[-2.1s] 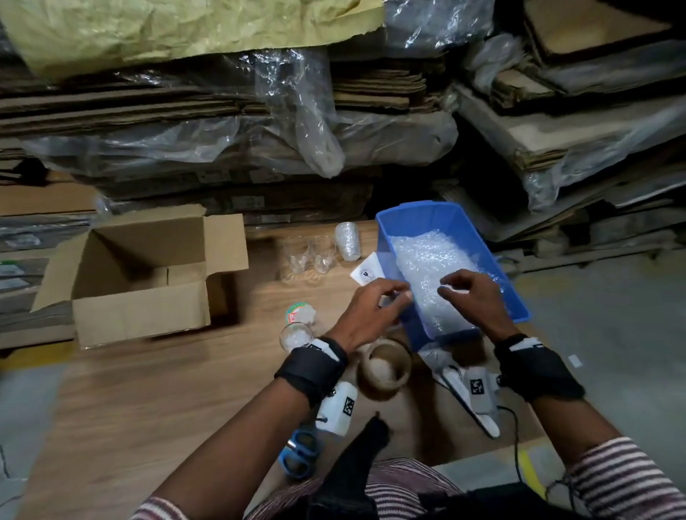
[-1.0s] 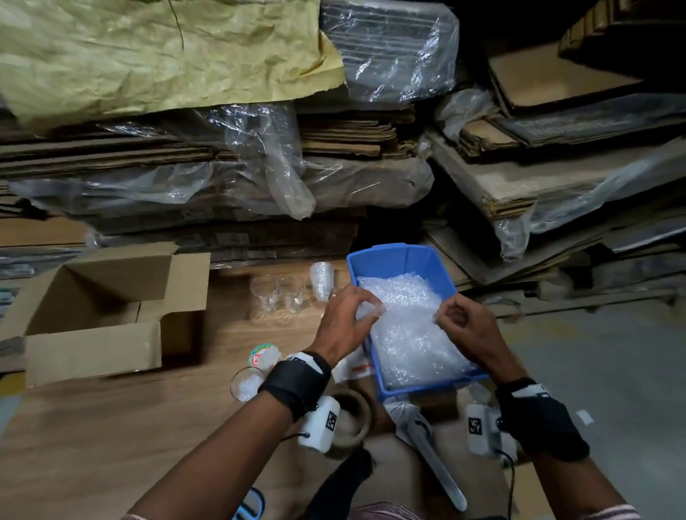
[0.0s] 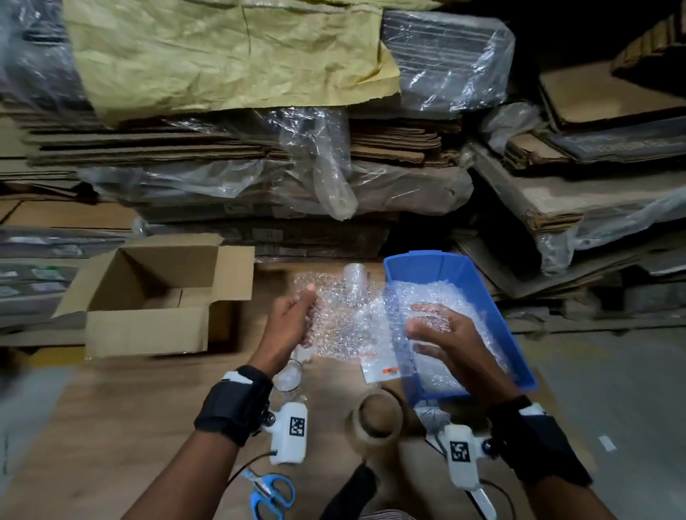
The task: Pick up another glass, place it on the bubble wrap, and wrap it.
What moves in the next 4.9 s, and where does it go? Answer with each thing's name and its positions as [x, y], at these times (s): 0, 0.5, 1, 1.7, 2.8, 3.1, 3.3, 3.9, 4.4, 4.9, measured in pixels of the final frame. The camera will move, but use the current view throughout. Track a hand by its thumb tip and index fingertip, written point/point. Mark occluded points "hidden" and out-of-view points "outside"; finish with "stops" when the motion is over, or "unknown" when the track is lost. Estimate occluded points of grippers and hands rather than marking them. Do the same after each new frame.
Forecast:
bubble wrap sheet: [362, 319] [263, 372] [170, 437] [182, 439] [203, 433] [203, 433] [203, 433] [203, 433] [202, 429] [220, 432]
clear drinking glass: [287, 376] [287, 376] [287, 376] [287, 376] [287, 376] [289, 376] [274, 382] [246, 412] [244, 414] [243, 407]
blue-handled scissors: [264, 487] [264, 487] [264, 487] [264, 487] [343, 481] [349, 473] [353, 468] [363, 454] stops
left hand: [311, 287]/[318, 310] [190, 360]/[197, 376] [98, 441]/[103, 454] [162, 469]/[174, 424] [226, 455]/[243, 423] [222, 454]/[239, 419] [223, 458]/[240, 420] [222, 460]/[231, 412] [217, 464]/[223, 414] [218, 465]/[223, 411]
right hand: [406, 328]/[410, 311] [306, 358]/[313, 350] [195, 414]/[206, 391] [223, 446]/[232, 402] [291, 428]/[308, 407] [273, 397]/[294, 372] [253, 395]/[278, 375] [232, 410]/[256, 421] [231, 439]/[263, 417] [232, 429]/[259, 412]

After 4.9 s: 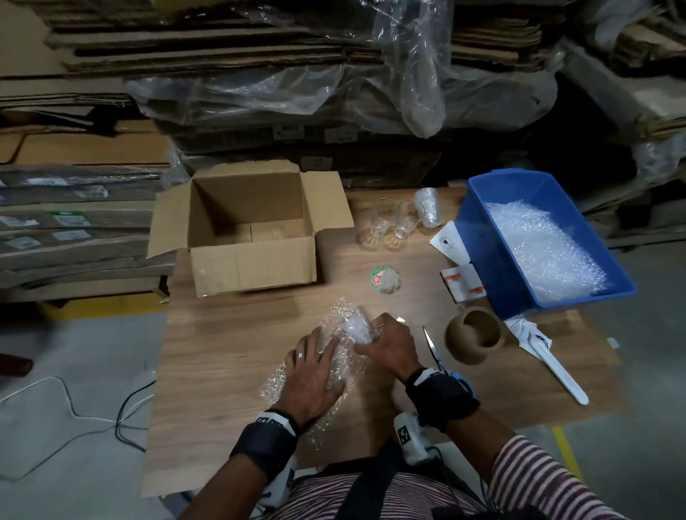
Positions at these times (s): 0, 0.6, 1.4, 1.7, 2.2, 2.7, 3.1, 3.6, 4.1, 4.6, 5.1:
bubble wrap sheet: [327, 354] [328, 355] [312, 361] [308, 367] [300, 381] [291, 397] [290, 407] [286, 414] [296, 339] [326, 280] [348, 268]
clear drinking glass: [357, 329] [347, 343] [325, 355] [316, 367] [308, 386] [299, 410] [302, 418] [298, 424] [311, 353] [343, 292] [360, 278]
left hand: [345, 380]/[335, 335] [345, 381]/[333, 356] [313, 399]/[306, 384] [307, 408]/[296, 397] [303, 421]/[282, 431] [310, 449]/[309, 444] [314, 446]/[316, 444] [315, 450]/[317, 448] [336, 363]/[325, 348] [347, 284]/[358, 280] [376, 275]/[375, 266]
right hand: [351, 350]/[371, 333] [364, 341]/[357, 344] [323, 381]/[339, 350] [310, 392]/[329, 358] [315, 404]/[316, 369] [310, 447]/[309, 400] [322, 420]/[312, 397] [318, 454]/[317, 418] [332, 390]/[334, 349] [368, 336]/[362, 294] [382, 315]/[369, 281]

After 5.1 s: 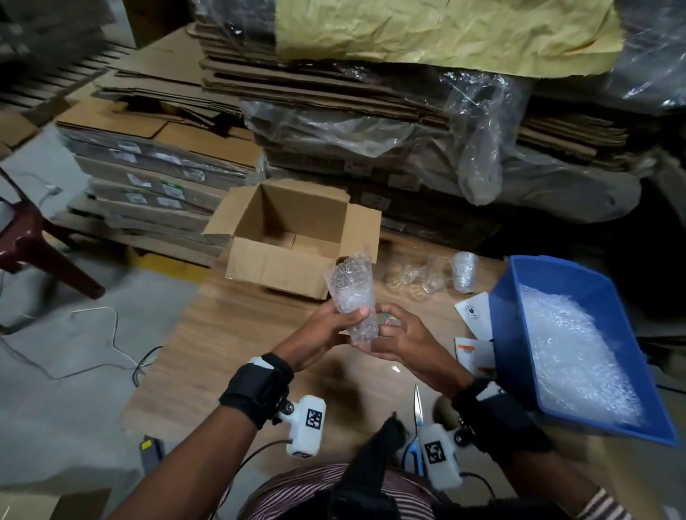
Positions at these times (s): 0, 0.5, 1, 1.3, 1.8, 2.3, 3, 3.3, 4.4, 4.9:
bubble wrap sheet: [355, 297] [369, 296] [382, 300] [379, 299] [386, 308] [379, 318] [375, 319] [375, 319] [381, 317] [384, 304]
clear drinking glass: [357, 308] [369, 305] [380, 306] [377, 305] [383, 313] [377, 320] [374, 321] [375, 321] [381, 317] [384, 304]
left hand: [368, 309]/[374, 302] [383, 321]/[379, 292] [386, 330]/[384, 282] [388, 325]/[364, 276] [391, 328]/[388, 298] [390, 337]/[384, 300] [384, 335]/[375, 307] [384, 338]/[373, 293] [381, 300]/[386, 292] [388, 295]/[379, 287]
right hand: [364, 349]/[366, 314] [383, 341]/[388, 308] [387, 319]/[393, 298] [401, 304]/[393, 305] [390, 305]/[404, 289] [391, 310]/[385, 303] [393, 313]/[391, 299] [380, 327]/[373, 311] [396, 312]/[401, 282] [375, 342]/[401, 316]

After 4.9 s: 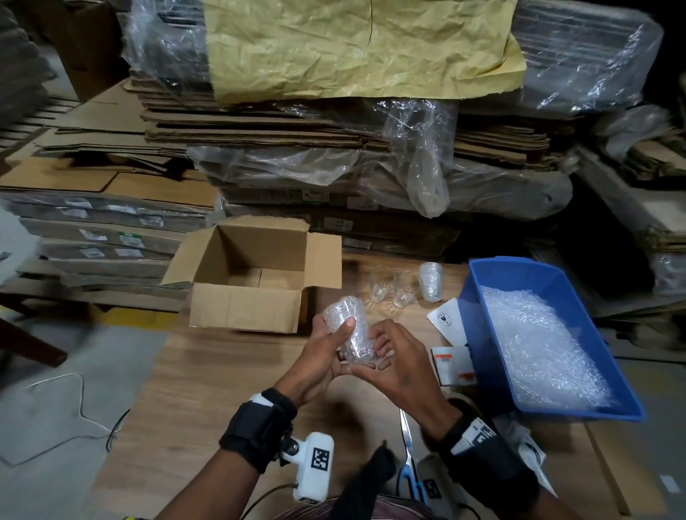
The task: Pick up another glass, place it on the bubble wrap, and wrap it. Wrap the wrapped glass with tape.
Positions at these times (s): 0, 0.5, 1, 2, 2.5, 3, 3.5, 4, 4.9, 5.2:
bubble wrap sheet: [350, 330] [356, 329] [356, 333] [347, 331] [346, 323] [351, 326] [351, 352] [367, 378] [379, 381] [384, 388]
clear drinking glass: [350, 330] [356, 329] [356, 333] [347, 331] [346, 323] [351, 326] [351, 352] [367, 378] [379, 381] [384, 388]
roll of packing tape: [428, 429] [428, 429] [428, 429] [428, 429] [428, 429] [428, 429] [428, 429] [449, 424] [423, 413] [414, 424]
left hand: [353, 321]/[345, 313] [362, 323]/[350, 312] [360, 322]/[363, 318] [354, 328]/[342, 317] [352, 320]/[338, 307] [355, 323]/[347, 312] [368, 346]/[352, 327] [391, 383]/[379, 360] [394, 396]/[397, 373] [395, 416]/[397, 373]
right hand: [346, 371]/[368, 340] [370, 364]/[377, 342] [371, 367]/[374, 341] [365, 364]/[375, 357] [363, 349]/[370, 347] [350, 372]/[367, 336] [369, 395]/[364, 379] [432, 435]/[440, 432] [442, 365]/[454, 385] [414, 378]/[410, 382]

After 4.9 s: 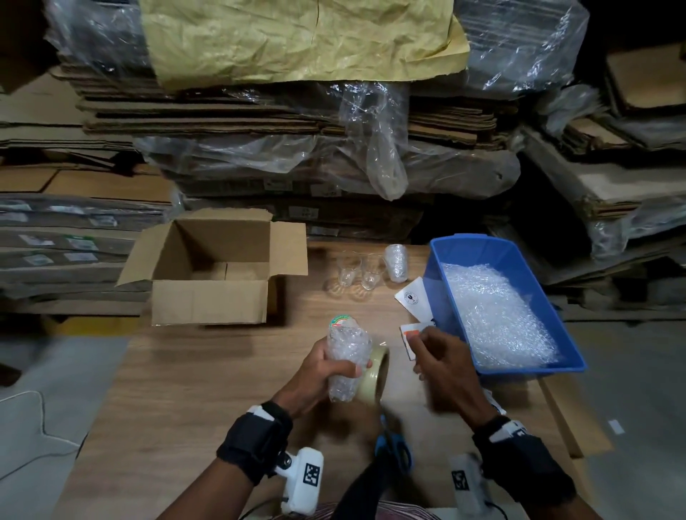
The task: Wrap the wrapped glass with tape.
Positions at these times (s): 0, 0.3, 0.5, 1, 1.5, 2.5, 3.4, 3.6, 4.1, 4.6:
bubble wrap sheet: [347, 359] [352, 365] [347, 366] [340, 358] [345, 357] [314, 364] [298, 360] [309, 354] [317, 358] [332, 367]
clear drinking glass: [347, 359] [352, 365] [347, 366] [340, 358] [345, 357] [314, 364] [298, 360] [309, 354] [317, 358] [332, 367]
roll of packing tape: [374, 374] [368, 387] [362, 386] [357, 376] [360, 375] [343, 409] [358, 368] [368, 352] [367, 366] [384, 371]
left hand: [361, 371]/[364, 350] [363, 389]/[364, 350] [357, 387]/[359, 349] [348, 382]/[353, 342] [352, 379]/[355, 342] [314, 380]/[334, 347] [307, 374]/[318, 340] [322, 371]/[320, 331] [342, 362]/[338, 348] [357, 391]/[362, 330]
right hand: [407, 339]/[418, 356] [382, 354]/[378, 358] [377, 356]/[371, 359] [366, 347]/[370, 343] [369, 350]/[364, 349] [373, 381]/[356, 375] [362, 355]/[360, 355] [368, 354]/[362, 358] [351, 345]/[340, 348] [325, 342]/[315, 339]

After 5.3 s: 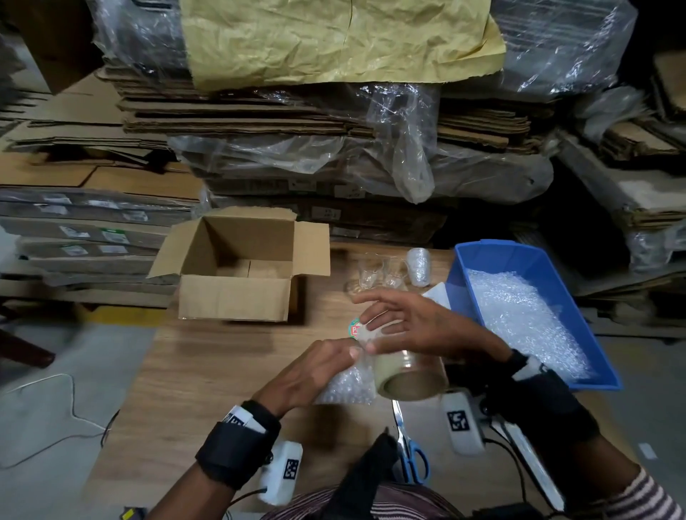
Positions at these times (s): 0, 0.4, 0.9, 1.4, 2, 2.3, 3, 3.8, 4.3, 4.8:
bubble wrap sheet: [348, 382] [335, 365] [319, 325] [328, 325] [328, 310] [315, 305] [318, 298] [330, 294] [326, 292] [313, 296]
clear drinking glass: [348, 382] [335, 365] [319, 325] [328, 325] [328, 310] [315, 305] [318, 298] [330, 294] [326, 292] [313, 296]
roll of packing tape: [409, 372] [390, 334] [396, 337] [376, 344] [380, 315] [381, 317] [390, 363] [362, 364] [373, 354] [354, 350]
left hand: [357, 340]/[367, 359] [341, 328]/[352, 342] [311, 289]/[335, 302] [350, 333]/[346, 299] [342, 290]/[344, 279] [317, 281]/[331, 275] [314, 268]/[326, 270] [347, 294]/[331, 277] [352, 310]/[316, 266] [336, 320]/[303, 273]
right hand: [368, 350]/[354, 300] [397, 334]/[393, 295] [408, 325]/[378, 297] [382, 332]/[363, 301] [377, 332]/[379, 287] [391, 322]/[387, 283] [400, 354]/[377, 330] [378, 352]/[355, 335] [380, 305]/[348, 319] [346, 379]/[365, 380]

